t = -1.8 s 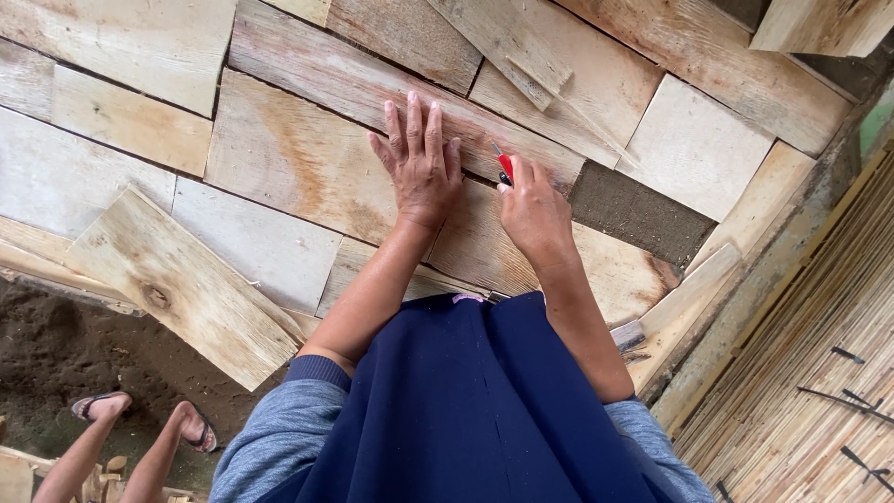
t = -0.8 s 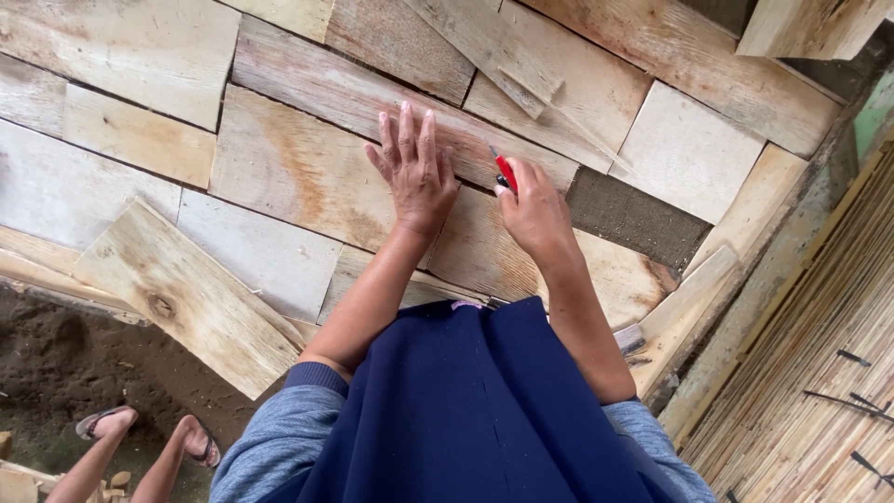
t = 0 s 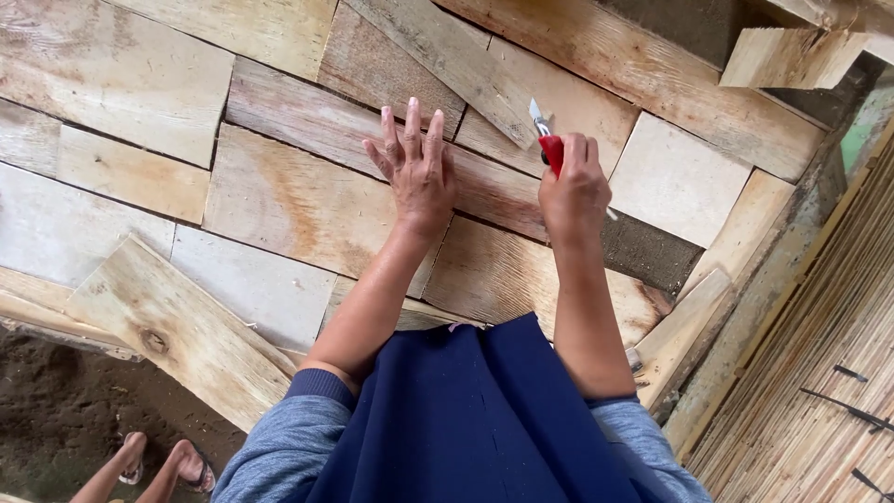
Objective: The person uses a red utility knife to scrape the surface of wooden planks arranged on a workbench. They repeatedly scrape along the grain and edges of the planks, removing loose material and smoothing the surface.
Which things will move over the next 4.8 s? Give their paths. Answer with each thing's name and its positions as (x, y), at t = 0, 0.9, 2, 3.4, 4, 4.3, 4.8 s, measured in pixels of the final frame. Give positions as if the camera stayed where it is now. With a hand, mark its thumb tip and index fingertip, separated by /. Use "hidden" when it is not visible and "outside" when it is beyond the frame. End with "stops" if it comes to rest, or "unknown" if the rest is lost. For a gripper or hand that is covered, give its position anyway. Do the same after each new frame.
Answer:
red utility knife: (549, 145) (505, 116) (473, 116) (547, 150) (576, 186) (578, 189) (516, 212)
narrow grey-brown veneer plank: (450, 59) (426, 28) (434, 168) (469, 174) (485, 194) stops
thin wood sliver: (609, 211) (499, 221) stops
left hand: (444, 146)/(441, 114) (401, 114)/(382, 79) (390, 100)/(348, 66) (473, 135)/(466, 91) (471, 140)/(467, 90) (471, 142)/(467, 92) (459, 163)/(457, 122)
right hand: (550, 168)/(565, 146) (503, 143)/(535, 83) (464, 128)/(478, 93) (534, 166)/(553, 145) (567, 203)/(578, 199) (568, 204)/(579, 197) (502, 244)/(524, 204)

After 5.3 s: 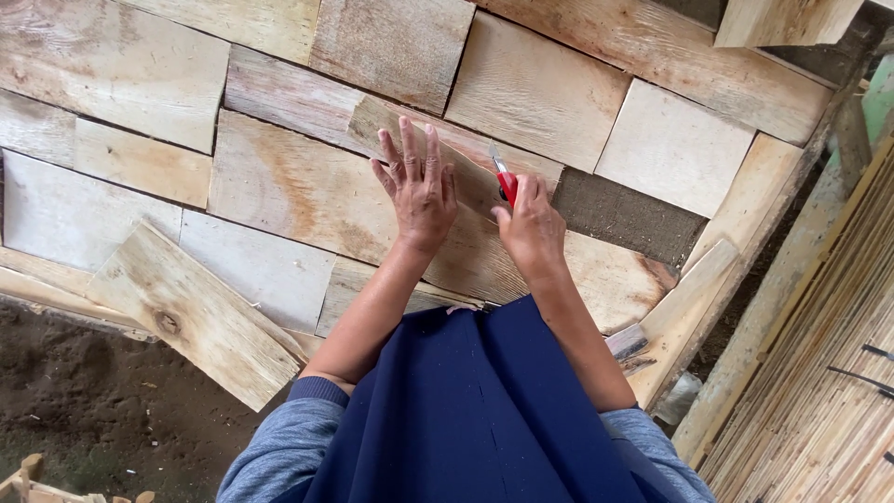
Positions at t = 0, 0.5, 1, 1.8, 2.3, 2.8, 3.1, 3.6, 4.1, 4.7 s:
red utility knife: (506, 183) (551, 243) (565, 274) (511, 224) (567, 267) (663, 427) outside outside (648, 392) (696, 412)
narrow grey-brown veneer plank: (447, 161) (473, 166) (460, 264) (442, 208) (469, 225) (651, 361) (726, 449) (673, 451) hidden hidden
thin wood sliver: hidden hidden (516, 247) (487, 211) (525, 254) hidden hidden hidden hidden hidden
small bark-stained veneer scrap: (629, 345) (629, 345) (629, 345) (629, 345) (629, 345) (629, 345) (629, 345) (629, 345) (616, 352) (640, 382)
left hand: (450, 166)/(432, 127) (487, 223)/(469, 183) (471, 297)/(466, 279) (462, 249)/(461, 231) (489, 268)/(478, 234) (648, 406)/(633, 390) (684, 460)/(674, 454) (645, 480)/(649, 462) (597, 405)/(607, 400) (620, 407)/(632, 388)
right hand: (494, 213)/(516, 186) (525, 262)/(537, 249) (551, 284)/(564, 278) (525, 232)/(527, 225) (539, 280)/(543, 279) (641, 426)/(677, 410) (699, 501)/(763, 493) outside (633, 394)/(653, 385) (688, 427)/(699, 418)

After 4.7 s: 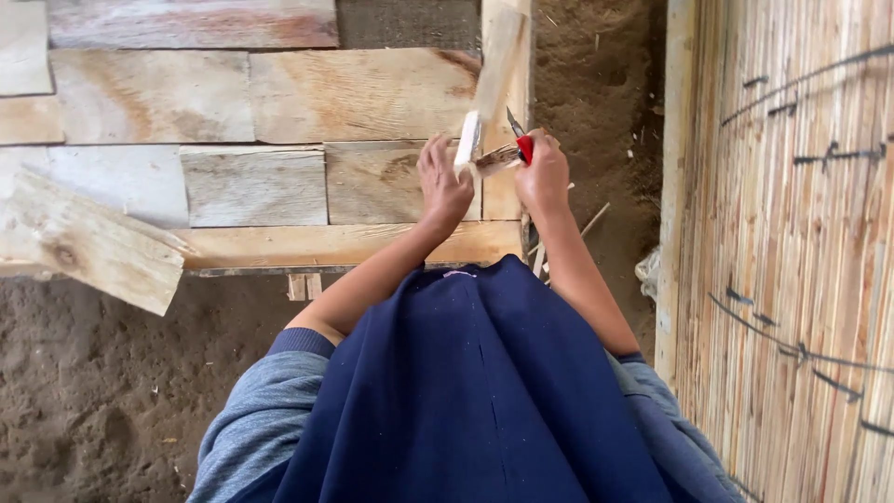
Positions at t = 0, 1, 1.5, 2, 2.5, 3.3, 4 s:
red utility knife: (522, 144) (573, 214) (448, 129) (361, 41) (347, 32) (378, 35) outside
small bark-stained veneer scrap: (478, 151) (546, 214) hidden hidden hidden hidden hidden
left hand: (463, 176)/(451, 142) (539, 223)/(550, 205) (415, 156)/(414, 134) (322, 76)/(288, 43) (318, 58)/(290, 27) (323, 62)/(294, 26) (380, 2)/outside
right hand: (526, 164)/(527, 148) (570, 231)/(576, 214) (440, 150)/(448, 125) (370, 62)/(363, 28) (357, 56)/(346, 21) (389, 58)/(375, 29) outside

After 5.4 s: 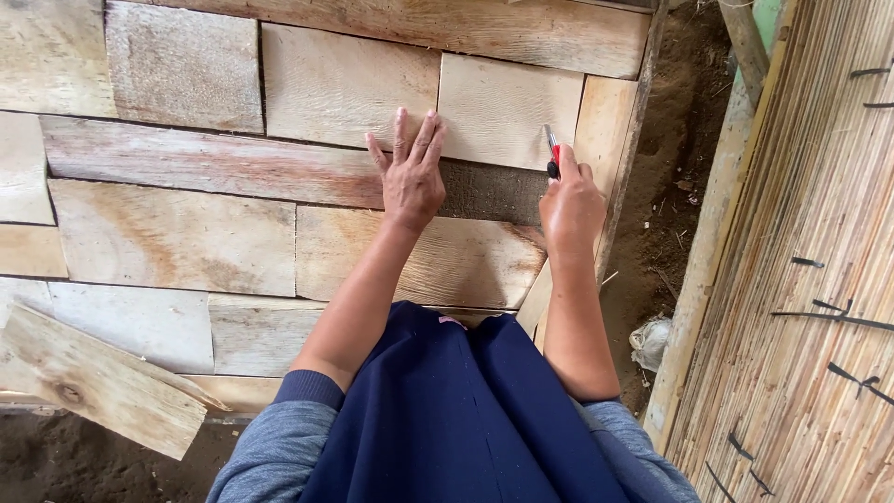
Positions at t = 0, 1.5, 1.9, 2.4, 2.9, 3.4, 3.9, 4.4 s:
red utility knife: (555, 156) (576, 171) (460, 163) (457, 161) (471, 164) (562, 165) stops
left hand: (427, 166)/(445, 125) (428, 161)/(439, 128) (420, 161)/(427, 122) (439, 161)/(439, 127) (443, 162)/(439, 130) stops
right hand: (560, 185)/(566, 148) (576, 199)/(584, 162) (476, 187)/(468, 148) (474, 185)/(463, 146) (487, 190)/(482, 150) (566, 200)/(575, 160) stops

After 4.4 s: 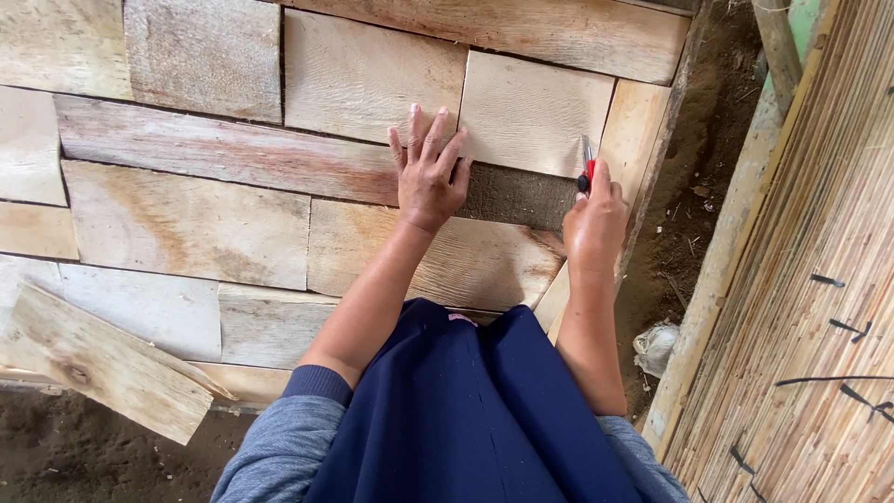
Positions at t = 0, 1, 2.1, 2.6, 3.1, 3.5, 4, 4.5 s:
red utility knife: (587, 169) (549, 164) (447, 170) (429, 280) (402, 305) (384, 311) (343, 287) (345, 282)
left hand: (469, 159)/(467, 131) (465, 161)/(462, 130) (378, 153)/(361, 118) (403, 292)/(376, 261) (392, 309)/(357, 282) (392, 310)/(354, 282) (380, 320)/(353, 288) (389, 318)/(357, 286)
right hand: (590, 202)/(603, 161) (548, 188)/(560, 152) (459, 197)/(451, 152) (440, 302)/(434, 270) (419, 329)/(412, 296) (401, 333)/(391, 300) (375, 309)/(351, 275) (374, 304)/(353, 274)

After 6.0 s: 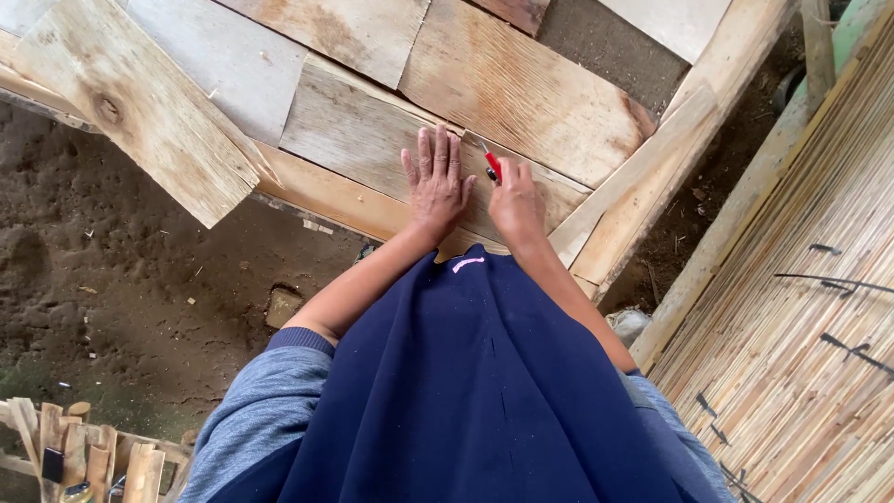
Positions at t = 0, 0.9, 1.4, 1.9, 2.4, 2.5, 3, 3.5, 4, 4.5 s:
red utility knife: (492, 163) (579, 237) (602, 243) (566, 239) (502, 201) (463, 198) (267, 161) (244, 129) (525, 190) (629, 233)
long pale veneer strip: (629, 177) (622, 164) (625, 163) (553, 135) (506, 129) (505, 143) stops
wide veneer plank with knot: (137, 105) (137, 105) (137, 105) (137, 105) (137, 105) (137, 105) (174, 104) (219, 71) (444, 67) (557, 91)
left hand: (476, 179)/(455, 136) (550, 252)/(559, 238) (560, 243)/(560, 238) (545, 218)/(542, 201) (463, 200)/(460, 186) (419, 193)/(415, 177) (216, 197)/(166, 181) (212, 173)/(188, 158) (457, 177)/(444, 162) (583, 202)/(570, 183)
right hand: (499, 186)/(498, 165) (566, 247)/(584, 244) (577, 248)/(593, 248) (552, 242)/(568, 236) (491, 202)/(505, 201) (446, 201)/(464, 203) (260, 176)/(262, 159) (224, 140)/(235, 110) (516, 180)/(529, 176) (607, 218)/(620, 217)

